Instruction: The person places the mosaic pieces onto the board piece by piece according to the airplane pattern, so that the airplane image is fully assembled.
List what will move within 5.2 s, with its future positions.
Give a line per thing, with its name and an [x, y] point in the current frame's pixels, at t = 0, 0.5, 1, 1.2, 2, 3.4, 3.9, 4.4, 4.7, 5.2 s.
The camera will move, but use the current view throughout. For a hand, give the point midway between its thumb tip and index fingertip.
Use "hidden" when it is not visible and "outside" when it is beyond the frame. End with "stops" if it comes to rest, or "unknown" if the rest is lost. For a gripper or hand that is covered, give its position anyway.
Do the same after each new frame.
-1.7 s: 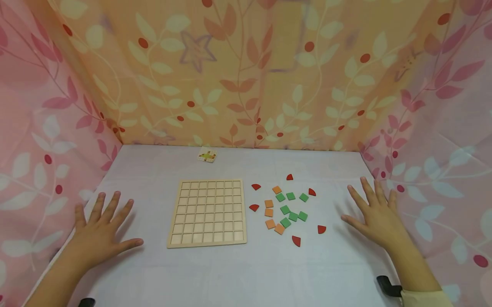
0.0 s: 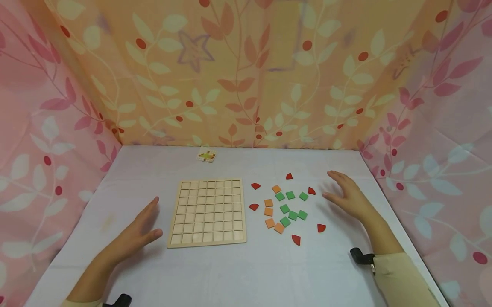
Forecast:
red quarter-circle tile: [311, 191] [311, 191] [311, 191] [311, 191] [311, 190] [299, 182] [281, 183] [266, 184] [258, 185] [245, 189]
left hand: [158, 217] [168, 225] [175, 229] [176, 228] stops
right hand: [325, 185] [319, 187] [314, 190] [312, 191] [310, 192] [297, 184] [279, 185] [263, 186] [255, 187] [242, 190]

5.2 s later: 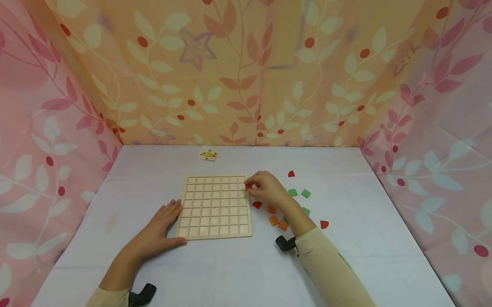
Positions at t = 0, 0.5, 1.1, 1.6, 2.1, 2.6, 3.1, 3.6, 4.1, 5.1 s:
right hand: [246, 188] [238, 192] [238, 194] [237, 195] [237, 195] [239, 193] [251, 194] [263, 205] [272, 212] [272, 220]

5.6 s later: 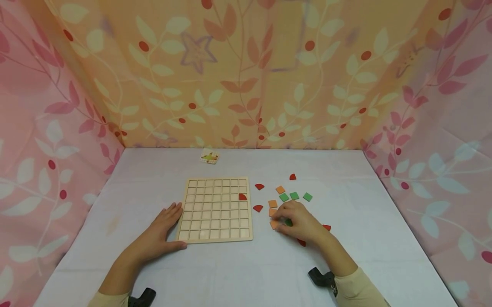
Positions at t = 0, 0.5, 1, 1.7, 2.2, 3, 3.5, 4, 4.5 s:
orange square tile: [274, 224] [274, 225] [274, 225] [274, 225] [273, 224] [273, 221] [271, 217] [263, 206] [251, 200]
right hand: [273, 227] [273, 227] [272, 227] [271, 229] [271, 226] [271, 224] [269, 219] [260, 209] [248, 201]

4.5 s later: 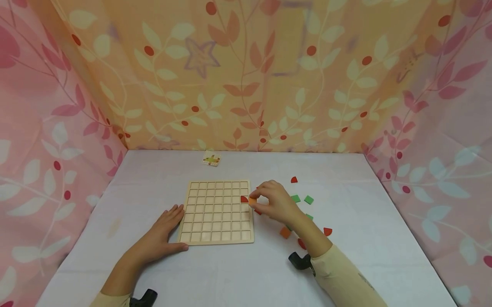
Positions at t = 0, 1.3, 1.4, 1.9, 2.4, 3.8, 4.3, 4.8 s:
right hand: [249, 203] [242, 208] [242, 208] [241, 209] [240, 209] [254, 204] [271, 210] [281, 217]

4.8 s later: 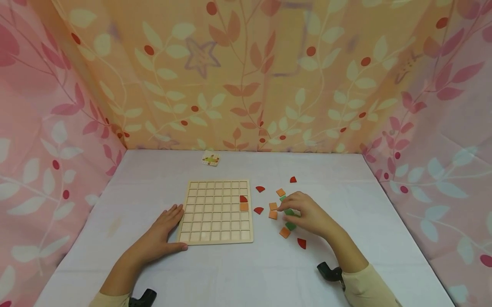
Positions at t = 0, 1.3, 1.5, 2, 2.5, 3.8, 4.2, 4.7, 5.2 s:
right hand: [280, 217] [282, 228] [283, 230] [285, 229] [294, 226] [325, 232] stops

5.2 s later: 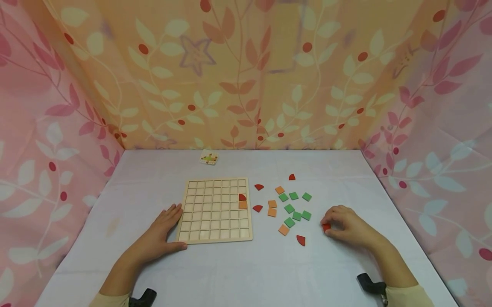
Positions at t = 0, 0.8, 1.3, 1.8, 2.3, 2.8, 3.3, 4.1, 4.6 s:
red quarter-circle tile: [326, 227] [305, 204] [273, 196] [251, 201] [245, 206] [243, 211] stops
right hand: [324, 230] [303, 208] [270, 201] [247, 203] [241, 209] [239, 213] [238, 215] [238, 216] [240, 209]

